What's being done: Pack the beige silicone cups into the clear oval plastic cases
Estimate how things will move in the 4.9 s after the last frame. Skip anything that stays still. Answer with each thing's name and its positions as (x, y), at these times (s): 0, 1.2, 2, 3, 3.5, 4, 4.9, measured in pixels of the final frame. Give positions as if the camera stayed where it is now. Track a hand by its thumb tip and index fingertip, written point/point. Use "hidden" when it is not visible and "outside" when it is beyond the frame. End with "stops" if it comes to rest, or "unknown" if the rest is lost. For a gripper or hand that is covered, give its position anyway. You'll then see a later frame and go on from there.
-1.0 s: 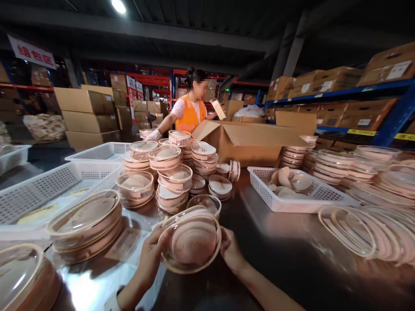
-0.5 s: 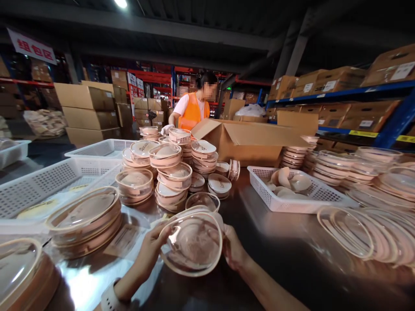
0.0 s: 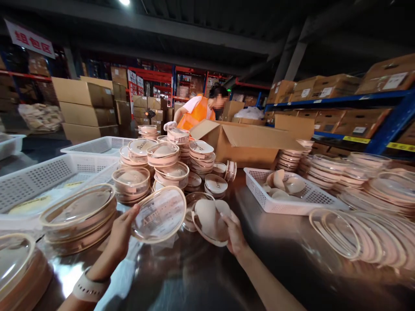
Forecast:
large clear oval plastic case: hidden (145, 219) (145, 219) (145, 219) (145, 219) (145, 219) (149, 228)
pair of beige silicone cups: (211, 221) (174, 268) (173, 295) (164, 294) (182, 232) (195, 225) (204, 222)
sachet with yellow beauty card: hidden (186, 239) (188, 231) (185, 232) hidden hidden (192, 250)
right hand: (220, 211)/(219, 207) (196, 234)/(199, 228) (201, 236)/(198, 236) (189, 277)/(187, 284) (179, 274)/(208, 231) unknown

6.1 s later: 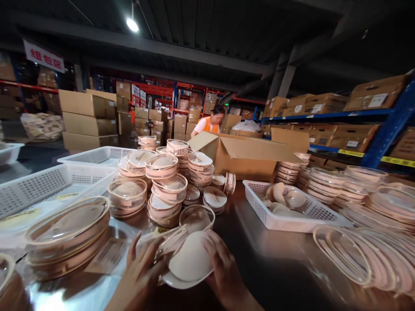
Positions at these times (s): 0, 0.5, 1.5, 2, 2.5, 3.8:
large clear oval plastic case: (170, 255) (177, 275) (177, 270) (179, 255) (186, 254) (184, 269)
pair of beige silicone cups: (190, 258) (181, 271) (177, 272) (179, 257) (185, 256) (184, 270)
sachet with yellow beauty card: (176, 244) (162, 231) stops
left hand: (162, 263)/(169, 255) (171, 284)/(175, 256) (166, 294)/(182, 265) (163, 269)/(164, 229) (173, 270)/(163, 236) (166, 278)/(161, 239)
right hand: (210, 262)/(201, 242) (209, 265)/(200, 246) (197, 283)/(194, 265) (200, 249)/(195, 254) (223, 233)/(207, 232) (210, 242)/(213, 255)

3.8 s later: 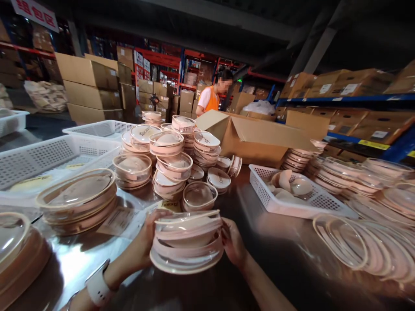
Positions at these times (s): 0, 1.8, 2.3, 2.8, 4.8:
large clear oval plastic case: (187, 241) (188, 237) (69, 168) (75, 175) (59, 178)
pair of beige silicone cups: (187, 243) (189, 235) (74, 166) (78, 174) (61, 175)
left hand: (171, 247)/(166, 214) (166, 255)/(178, 262) (57, 191)/(74, 171) (74, 191)/(81, 174) (170, 228)/(166, 208)

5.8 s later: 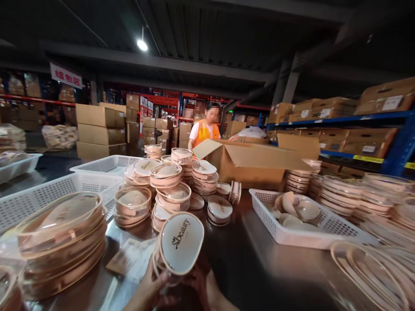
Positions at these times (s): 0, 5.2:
small clear oval case with beauty label: (178, 244) (169, 252)
left hand: (167, 264)/(161, 242) (147, 254)/(148, 246)
right hand: (193, 256)/(186, 252) (242, 253)/(244, 251)

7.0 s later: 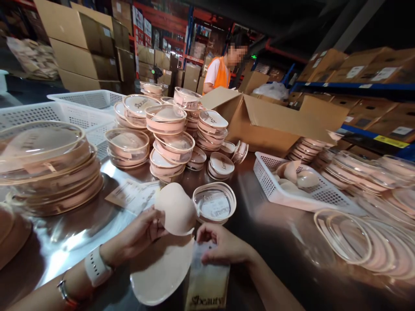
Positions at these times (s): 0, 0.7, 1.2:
pair of beige silicone cups: (169, 242) (178, 247) (204, 232)
sachet with yellow beauty card: (207, 281) (170, 201) (170, 201)
left hand: (168, 213)/(163, 212) (177, 253)/(190, 233) (192, 269)/(198, 242)
right hand: (200, 261)/(197, 243) (191, 248)/(200, 211) (207, 221)/(205, 209)

